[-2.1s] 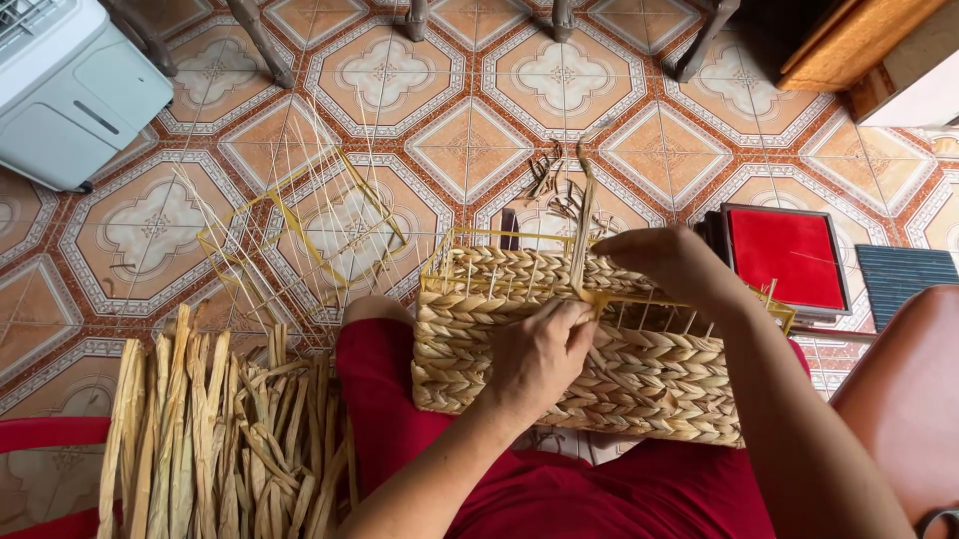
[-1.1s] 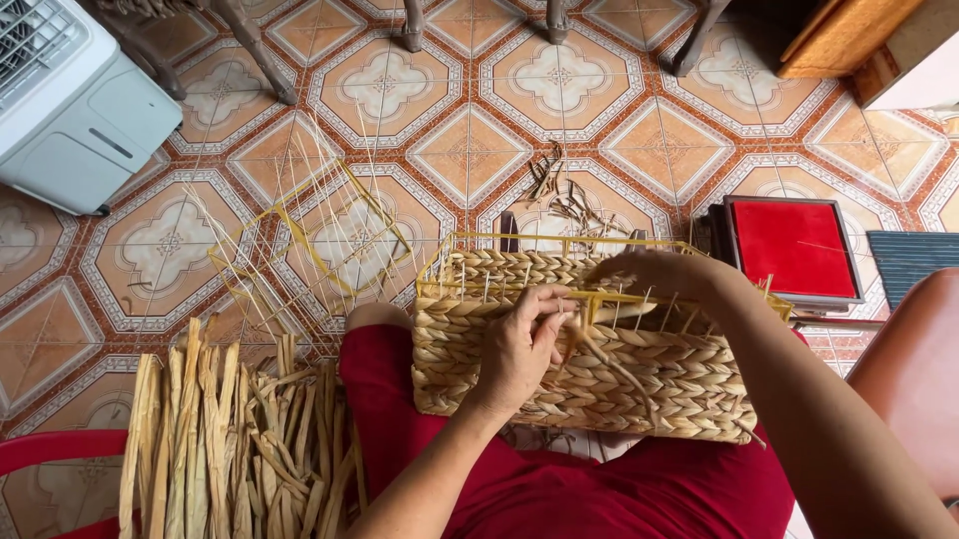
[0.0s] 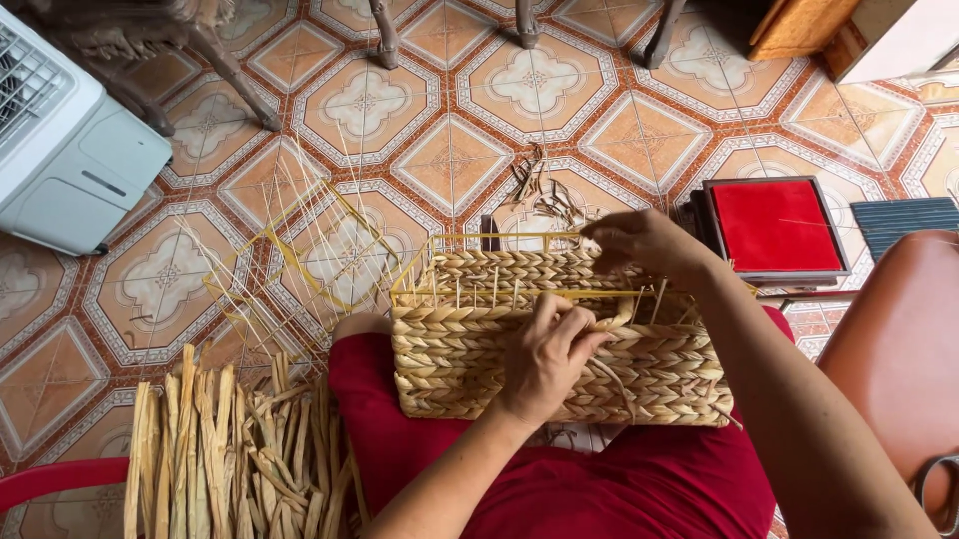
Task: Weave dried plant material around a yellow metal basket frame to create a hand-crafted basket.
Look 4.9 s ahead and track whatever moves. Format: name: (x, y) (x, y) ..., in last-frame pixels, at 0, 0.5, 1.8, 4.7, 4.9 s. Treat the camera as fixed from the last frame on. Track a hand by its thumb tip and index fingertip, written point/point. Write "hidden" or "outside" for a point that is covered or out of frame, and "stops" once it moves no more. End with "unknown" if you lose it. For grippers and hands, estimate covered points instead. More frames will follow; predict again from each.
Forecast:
dried plant strand: (617, 314) (620, 295) (717, 364) (667, 400) (667, 400)
dried plant strand: hidden hidden hidden (428, 381) (569, 440)
left hand: (608, 333)/(588, 322) (569, 314)/(569, 312) (559, 336)/(591, 311) (389, 432)/(403, 421) (520, 481)/(533, 475)
right hand: (596, 232)/(584, 233) (652, 330)/(633, 324) (636, 391)/(618, 382) (634, 395)/(617, 368) (620, 387)/(604, 367)

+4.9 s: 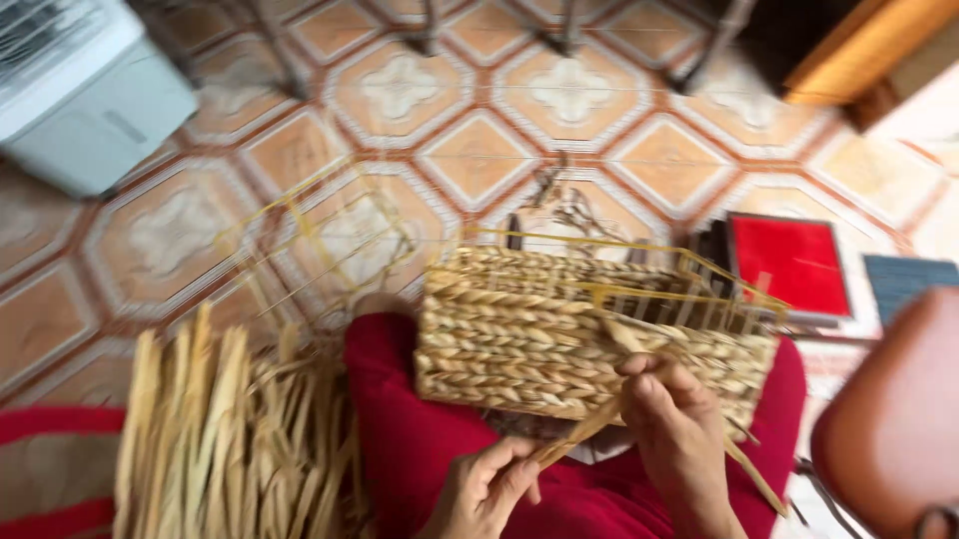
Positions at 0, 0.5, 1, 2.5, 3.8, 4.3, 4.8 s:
dried plant strand: (712, 427) (712, 427) (705, 388) (825, 411) (838, 398) (803, 364) (776, 357)
dried plant strand: (584, 430) (754, 424) (796, 366) (717, 230) (664, 318) (762, 344) (773, 318)
left hand: (533, 464)/(544, 460) (554, 435)/(556, 420) (611, 311)/(609, 290) (617, 312)/(605, 309) (640, 318)/(645, 315) (635, 306)/(626, 301) (635, 311)/(633, 303)
right hand: (640, 382)/(624, 362) (824, 378)/(807, 370) (787, 377)/(781, 360) (659, 329)/(653, 314) (677, 329)/(682, 321) (651, 335)/(670, 291) (666, 329)/(698, 287)

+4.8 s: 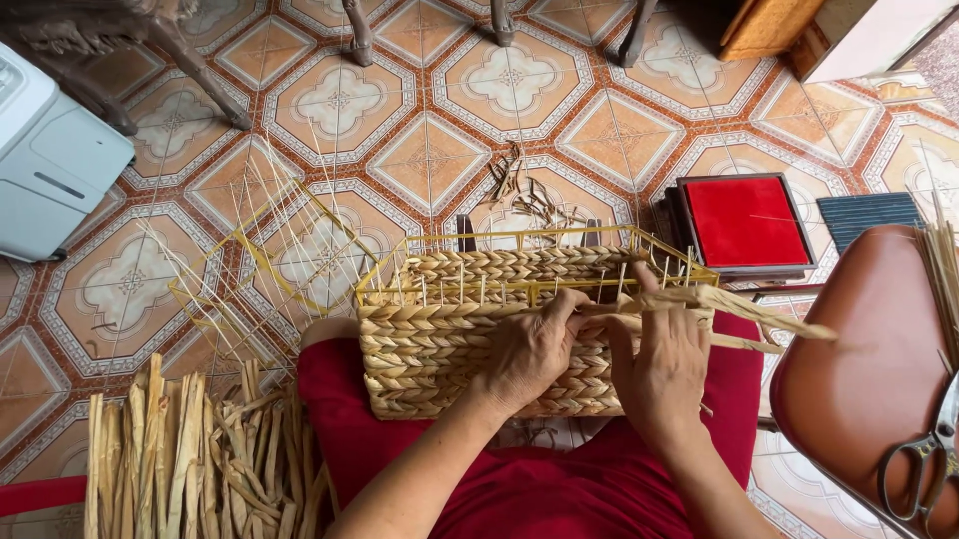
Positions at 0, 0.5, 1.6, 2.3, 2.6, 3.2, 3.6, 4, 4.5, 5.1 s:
dried plant strand: (719, 338) (726, 292) (758, 340) (668, 400) (669, 402) (668, 395) (622, 363) (802, 323) (725, 313) (703, 273)
dried plant strand: (712, 299) (635, 355) (607, 343) (631, 304) (709, 423) (711, 421) (644, 324) (657, 319) (807, 301) (793, 302)
left hand: (579, 309)/(576, 301) (579, 297)/(580, 294) (595, 313)/(602, 305) (592, 310)/(604, 310) (590, 316)/(608, 310) (591, 319)/(609, 307) (612, 308)/(603, 289) (626, 331)/(616, 315) (595, 303)/(600, 298) (618, 316)/(608, 310)
right hand: (614, 322)/(639, 276) (630, 310)/(621, 307) (621, 319)/(626, 304) (621, 326)/(616, 302) (627, 350)/(617, 292) (637, 330)/(659, 327) (631, 374)/(646, 355) (672, 328)/(669, 307) (652, 326)/(671, 321) (654, 333)/(662, 311)

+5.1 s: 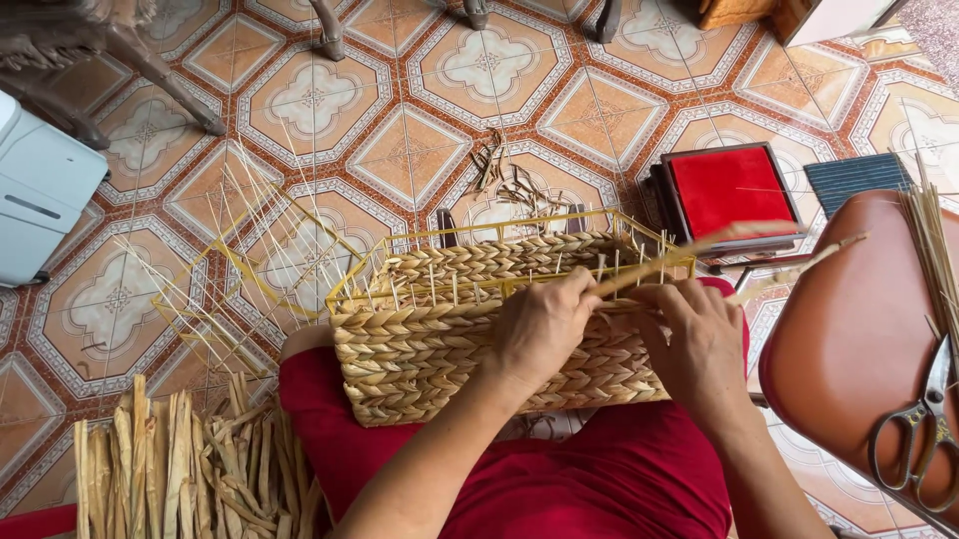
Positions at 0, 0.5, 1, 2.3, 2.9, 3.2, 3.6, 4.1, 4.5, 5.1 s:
dried plant strand: (682, 255) (632, 290) (635, 296) (736, 290) (695, 355) (694, 345) (653, 314) (674, 223) (708, 227) (674, 295)
dried plant strand: (772, 279) (737, 291) (764, 270) (719, 309) (656, 307) (671, 296) (678, 303) (658, 310) (746, 387) (680, 337)
left hand: (600, 303)/(589, 297) (580, 294)/(579, 295) (585, 288)/(585, 284) (597, 294)/(600, 280) (630, 295)/(632, 287) (611, 283)/(611, 280) (601, 291)/(603, 262) (623, 297)/(610, 288) (619, 290)/(617, 289) (606, 285)/(611, 272)
right hand: (636, 318)/(643, 296) (604, 322)/(601, 298) (664, 314)/(687, 296) (636, 285)/(637, 260) (684, 316)/(688, 308) (709, 303)/(711, 289) (670, 335)/(677, 327) (660, 310)/(666, 277) (636, 309)/(638, 297) (694, 305)/(712, 296)

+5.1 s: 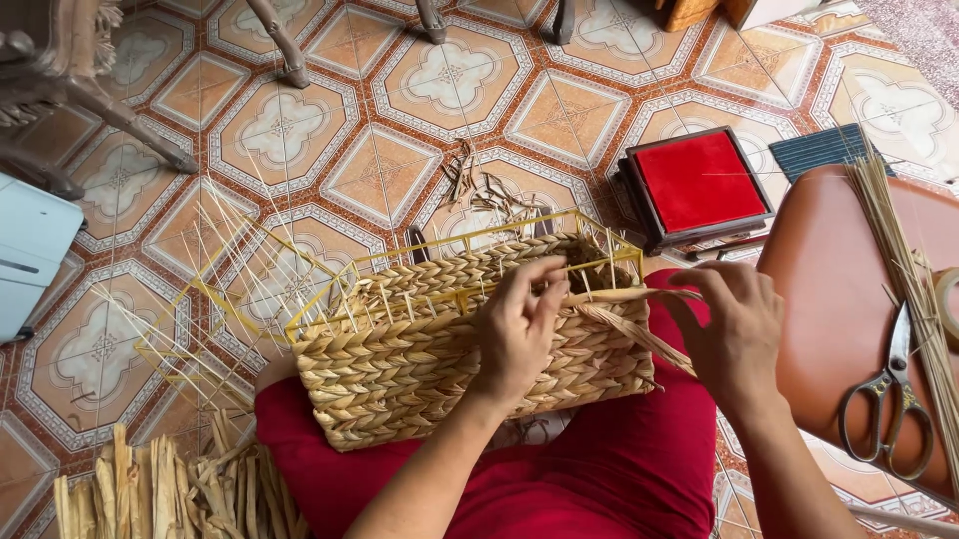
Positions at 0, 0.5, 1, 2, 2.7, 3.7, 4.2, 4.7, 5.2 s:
dried plant strand: (637, 295) (662, 283) (671, 224) (674, 358) (671, 348) (629, 250) (620, 264) (618, 299) (654, 316)
dried plant strand: (644, 337) (649, 299) (633, 303) (656, 238) (669, 297) (622, 287) (630, 297) (623, 271) (688, 271)
left hand: (568, 291)/(573, 277) (618, 308)/(608, 281) (595, 290)/(597, 287) (611, 300)/(616, 287) (590, 288)/(597, 279) (630, 305)/(615, 299) (622, 288)/(611, 283) (583, 293)/(583, 283) (604, 297)/(626, 275)
right hand: (657, 303)/(674, 292) (678, 295)/(680, 281) (644, 278)/(656, 254) (656, 300)/(660, 243) (722, 272)/(727, 278) (635, 298)/(627, 282) (638, 271)/(634, 250) (647, 283)/(628, 273) (714, 276)/(692, 270)

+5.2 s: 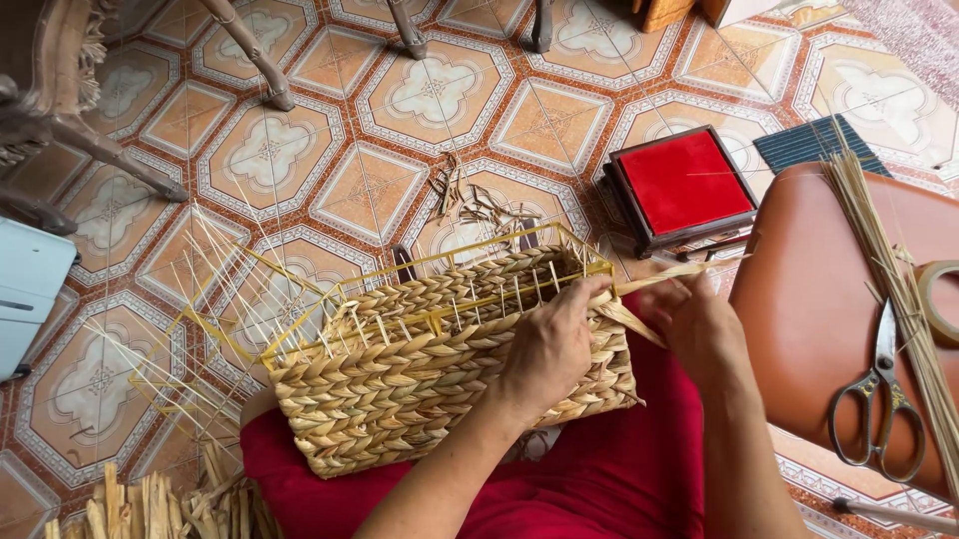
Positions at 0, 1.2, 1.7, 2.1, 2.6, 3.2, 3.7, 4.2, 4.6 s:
woven basket with yellow metal frame: (453, 352) (493, 313) (490, 407) (440, 444) (427, 442) (424, 446) (451, 422) stops
dried plant strand: (632, 322) (601, 148) (426, 505) (435, 512) (350, 499) outside (390, 531) outside outside
dried plant strand: (667, 274) (523, 176) (452, 382) (459, 421) (458, 441) (425, 433) (448, 433) (442, 430) (435, 428)
left hand: (583, 305)/(602, 282) (408, 217)/(375, 192) (316, 445)/(313, 417) (349, 447)/(321, 445) (322, 474)/(308, 466) (330, 456)/(334, 440) (329, 437)/(339, 428) (337, 438)/(314, 439) (332, 431)/(308, 445)
right hand: (695, 277)/(673, 271) (679, 286)/(679, 241) (640, 429)/(649, 354) (627, 436)/(624, 414) (386, 457)/(371, 418) (432, 443)/(424, 400) (501, 436)/(529, 422) (508, 425)/(506, 411) (514, 416)/(516, 403)

